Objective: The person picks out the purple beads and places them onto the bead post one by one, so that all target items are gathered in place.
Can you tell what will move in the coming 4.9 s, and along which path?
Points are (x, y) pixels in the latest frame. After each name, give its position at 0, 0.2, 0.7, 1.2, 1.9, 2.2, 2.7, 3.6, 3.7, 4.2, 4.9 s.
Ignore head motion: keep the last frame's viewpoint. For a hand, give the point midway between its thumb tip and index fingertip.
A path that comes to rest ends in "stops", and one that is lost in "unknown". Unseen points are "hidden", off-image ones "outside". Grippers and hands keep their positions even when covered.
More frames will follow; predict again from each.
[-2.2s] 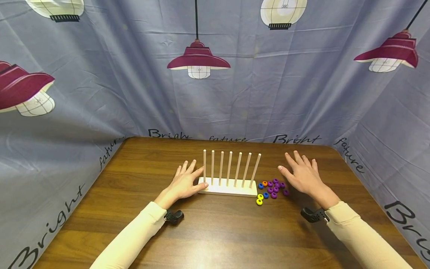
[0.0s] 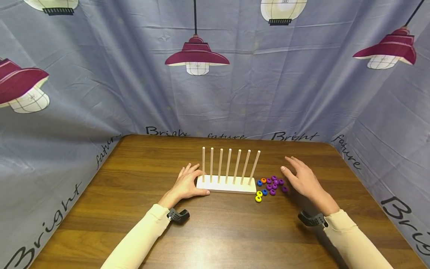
right hand: (289, 163) (289, 167) (290, 179) (290, 187) (289, 190) (289, 190) (289, 190) (288, 190) (288, 190) (286, 189) (284, 188)

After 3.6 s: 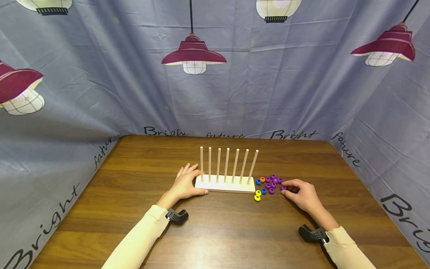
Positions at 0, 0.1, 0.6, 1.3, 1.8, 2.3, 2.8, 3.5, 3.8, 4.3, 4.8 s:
purple bead: (284, 188) (284, 188) (278, 186) (278, 185) (277, 182) (271, 175) (267, 164) (266, 148) (262, 148) (258, 148) (257, 150)
right hand: (287, 189) (287, 189) (285, 188) (283, 187) (281, 183) (275, 177) (271, 167) (269, 150) (265, 149) (262, 150) (261, 151)

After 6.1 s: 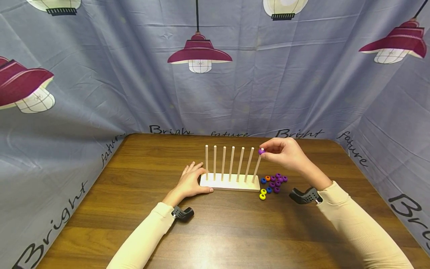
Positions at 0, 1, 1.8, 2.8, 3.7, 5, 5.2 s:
purple bead: (261, 151) (253, 181) stops
right hand: (266, 152) (268, 155) (275, 162) (291, 176) (290, 178) stops

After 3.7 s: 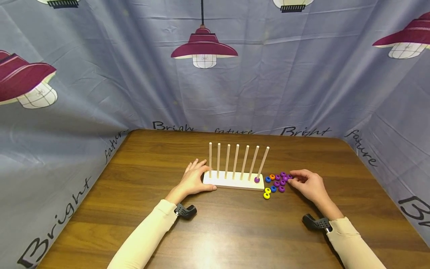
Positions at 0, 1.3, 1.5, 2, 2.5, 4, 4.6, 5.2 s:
purple bead: (290, 177) (290, 177) (290, 177) (290, 177) (291, 177) (279, 150) (273, 145) (270, 145)
right hand: (295, 178) (294, 178) (293, 178) (294, 178) (294, 177) (283, 151) (278, 145) (274, 146)

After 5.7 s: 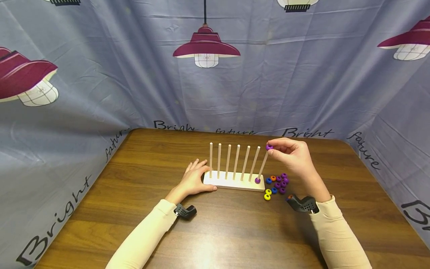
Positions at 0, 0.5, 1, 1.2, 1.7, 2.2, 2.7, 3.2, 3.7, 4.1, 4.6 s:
purple bead: (269, 146) (269, 150) (268, 153) (259, 178) stops
right hand: (273, 148) (273, 150) (273, 152) (273, 152) (275, 153) (285, 158) (291, 166) (294, 173) (291, 176) stops

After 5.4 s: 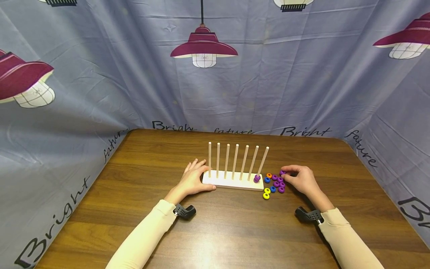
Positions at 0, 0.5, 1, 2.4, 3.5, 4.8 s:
purple bead: (282, 173) (285, 167) (285, 157) (273, 146) (267, 147) (257, 175)
right hand: (287, 174) (290, 169) (290, 158) (278, 147) (271, 149) (273, 149)

